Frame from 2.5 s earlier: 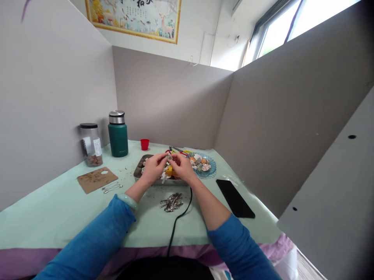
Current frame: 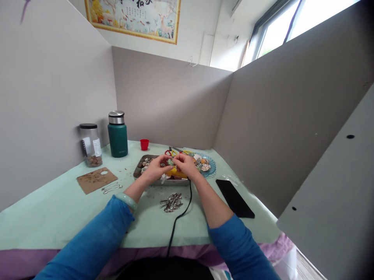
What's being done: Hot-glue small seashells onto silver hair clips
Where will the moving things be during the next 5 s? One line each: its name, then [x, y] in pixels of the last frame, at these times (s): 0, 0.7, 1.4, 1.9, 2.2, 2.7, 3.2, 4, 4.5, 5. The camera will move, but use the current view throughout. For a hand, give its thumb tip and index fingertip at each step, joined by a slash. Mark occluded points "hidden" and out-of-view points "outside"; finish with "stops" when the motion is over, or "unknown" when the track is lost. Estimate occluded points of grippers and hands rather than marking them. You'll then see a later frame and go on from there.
left hand: [173, 167]/[172, 159] [170, 157]/[172, 162] [170, 155]/[171, 160] [173, 163]/[172, 155] [173, 163]/[172, 156] [172, 162]/[171, 155] [172, 163]/[171, 156] [172, 165]/[172, 156] [171, 162]/[170, 154] [172, 161]/[171, 154]

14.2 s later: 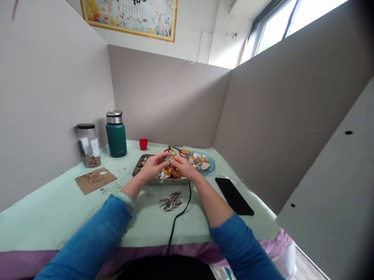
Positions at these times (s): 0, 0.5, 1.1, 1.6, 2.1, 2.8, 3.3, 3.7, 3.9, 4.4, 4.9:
right hand: [170, 161]/[173, 166] [169, 162]/[173, 166] [170, 161]/[174, 166] [170, 160]/[172, 165] [171, 161]/[173, 166] [173, 156]/[172, 153] [171, 160]/[169, 156] stops

